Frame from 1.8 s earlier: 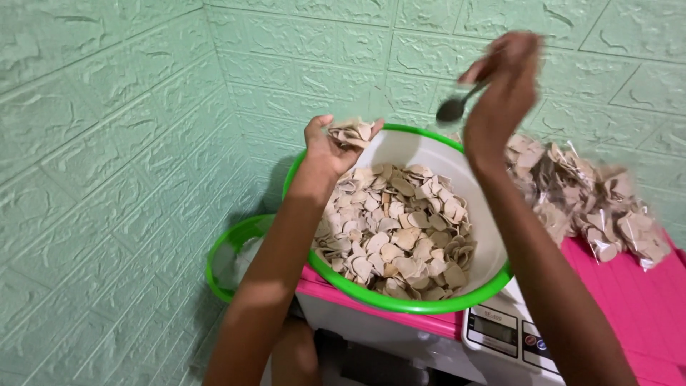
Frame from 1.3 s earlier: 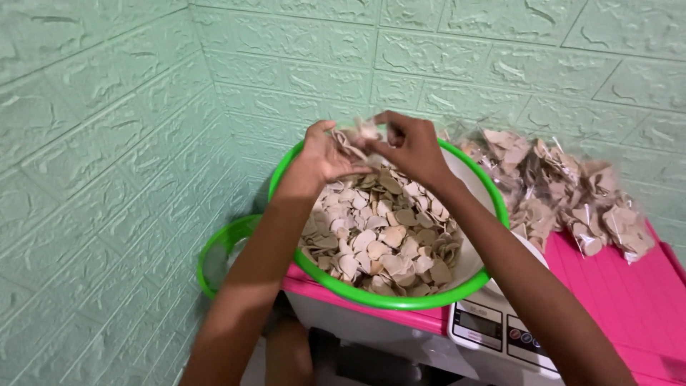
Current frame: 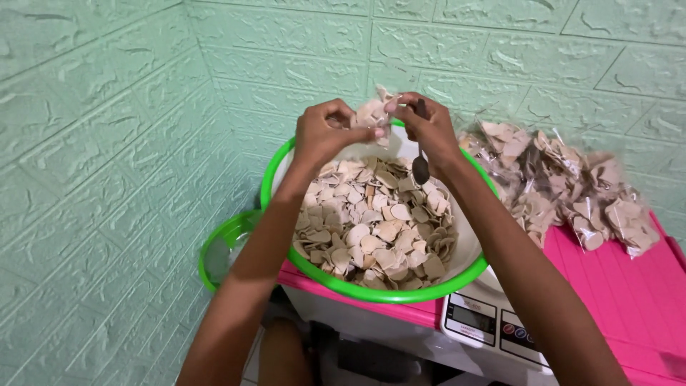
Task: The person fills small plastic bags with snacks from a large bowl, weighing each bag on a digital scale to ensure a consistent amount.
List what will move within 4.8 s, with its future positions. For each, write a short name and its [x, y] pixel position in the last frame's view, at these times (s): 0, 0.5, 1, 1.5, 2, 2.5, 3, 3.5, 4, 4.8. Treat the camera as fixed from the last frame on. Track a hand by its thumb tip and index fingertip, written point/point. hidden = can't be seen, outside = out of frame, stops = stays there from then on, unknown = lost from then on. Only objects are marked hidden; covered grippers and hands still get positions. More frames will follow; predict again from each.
metal spoon: [420, 145] [425, 158] [425, 159] [428, 154] [428, 149] [432, 157] [430, 148] [432, 149] [434, 157] [431, 157]
left hand: [378, 135]/[358, 122] [384, 134]/[367, 107] [377, 125]/[370, 113] [375, 107]/[371, 102] [382, 138]/[371, 109] [381, 131]/[370, 103] [383, 138]/[373, 128] [383, 132]/[371, 101] [375, 137]/[365, 100] [369, 118]/[374, 104]
right hand: [390, 109]/[391, 106] [387, 120]/[396, 126] [394, 122]/[390, 123] [394, 110]/[396, 121] [399, 107]/[396, 103] [393, 110]/[393, 110] [389, 104]/[386, 103] [385, 119]/[395, 112] [382, 132]/[398, 128] [383, 132]/[389, 119]

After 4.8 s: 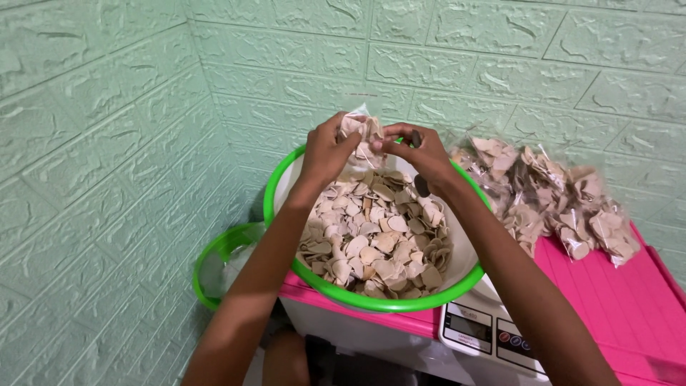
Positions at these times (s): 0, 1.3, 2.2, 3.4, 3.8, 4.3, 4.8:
metal spoon: [419, 172] [544, 110] [667, 323] [461, 179] [390, 206] [380, 221] [393, 219]
small clear plastic bag of chips: [362, 139] [460, 126] [501, 265] stops
left hand: [360, 135]/[365, 121] [398, 158]/[387, 85] [394, 156]/[400, 97] [375, 142]/[389, 103] [370, 139]/[383, 99] [366, 137]/[379, 99] [363, 137]/[377, 101]
right hand: [374, 148]/[380, 136] [487, 99]/[489, 102] [558, 246]/[558, 265] [497, 175]/[483, 172] [402, 183]/[399, 193] [383, 199]/[381, 211] [409, 190]/[401, 201]

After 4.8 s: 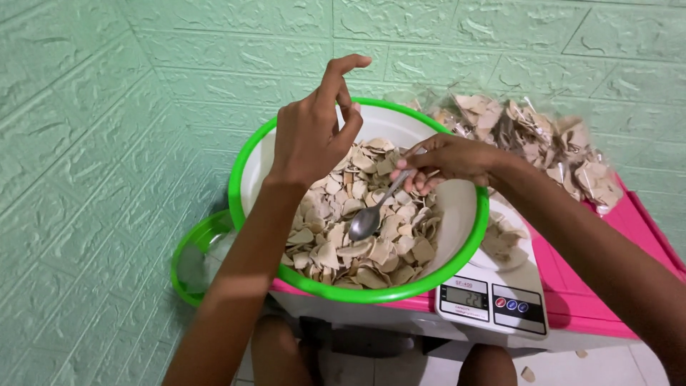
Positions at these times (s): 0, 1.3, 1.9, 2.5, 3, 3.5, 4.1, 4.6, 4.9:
metal spoon: [386, 196] [551, 170] [578, 192] [609, 143] [477, 166] [419, 187] [395, 195] [385, 204] [385, 203]
left hand: [348, 108]/[361, 63] [353, 107]/[368, 69] [353, 113]/[365, 73] [353, 112]/[366, 72] [351, 112]/[366, 74] [350, 111]/[366, 76] [348, 111]/[364, 75] stops
right hand: [401, 163]/[394, 176] [587, 142]/[567, 159] [616, 168]/[594, 180] [685, 114]/[658, 131] [528, 142]/[510, 147] [454, 153]/[439, 166] [410, 163]/[406, 177] [400, 166]/[400, 181] [399, 167]/[398, 182]

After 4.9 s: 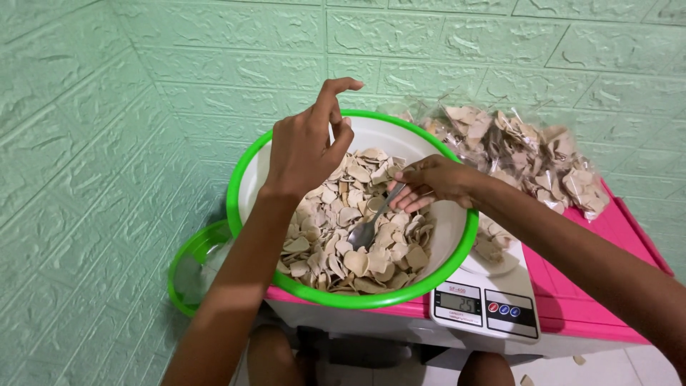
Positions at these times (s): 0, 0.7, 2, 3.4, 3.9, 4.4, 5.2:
metal spoon: [379, 211] [369, 216] [571, 177] [616, 183] [609, 182] [448, 189] [374, 185]
right hand: [392, 176]/[392, 190] [383, 183]/[379, 197] [619, 155]/[599, 164] outside/[658, 154] [682, 130]/[648, 156] [487, 166]/[470, 171] [387, 150]/[384, 169]

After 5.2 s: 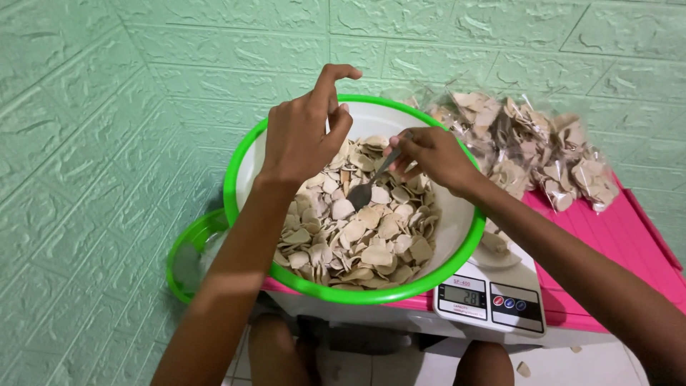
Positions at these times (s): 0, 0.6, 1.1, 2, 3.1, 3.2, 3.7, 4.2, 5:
metal spoon: [377, 175] [366, 191] [375, 171] [369, 173] [360, 193] [361, 192] [361, 187] [413, 158] [425, 179]
left hand: [336, 108]/[352, 76] [335, 110]/[354, 78] [337, 109]/[353, 78] [337, 109]/[353, 79] [339, 109]/[354, 77] [339, 108]/[354, 76] [338, 108]/[353, 76] [330, 99]/[343, 65] [331, 102]/[346, 74]
right hand: [392, 137]/[388, 158] [383, 158]/[373, 171] [392, 133]/[385, 152] [393, 136]/[383, 152] [384, 165]/[379, 176] [385, 164]/[383, 174] [389, 160]/[383, 171] [461, 133]/[448, 142] [467, 141]/[453, 157]

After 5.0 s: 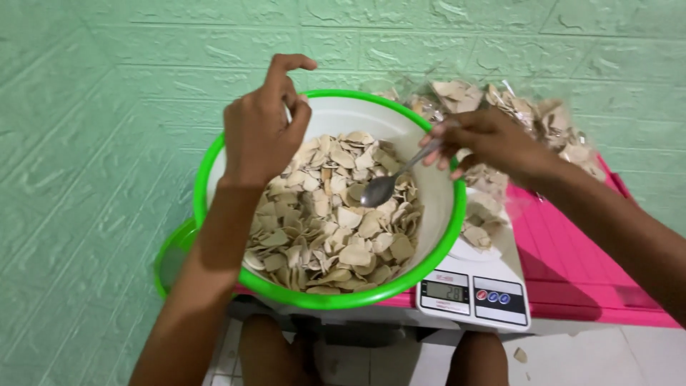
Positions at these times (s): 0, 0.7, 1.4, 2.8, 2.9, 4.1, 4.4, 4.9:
metal spoon: [401, 172] [360, 165] [349, 189] [350, 181] [353, 174] [547, 156] [582, 133] [633, 157]
left hand: [296, 97]/[308, 66] [293, 97]/[304, 64] [291, 97]/[301, 65] [289, 94]/[298, 60] [292, 94]/[294, 57] [285, 102]/[297, 72] stops
right hand: [441, 131]/[429, 148] [383, 125]/[373, 140] [358, 164]/[360, 176] [358, 139]/[352, 153] [365, 132]/[360, 146] [593, 117]/[576, 137] [655, 85]/[624, 106] outside/[666, 117]

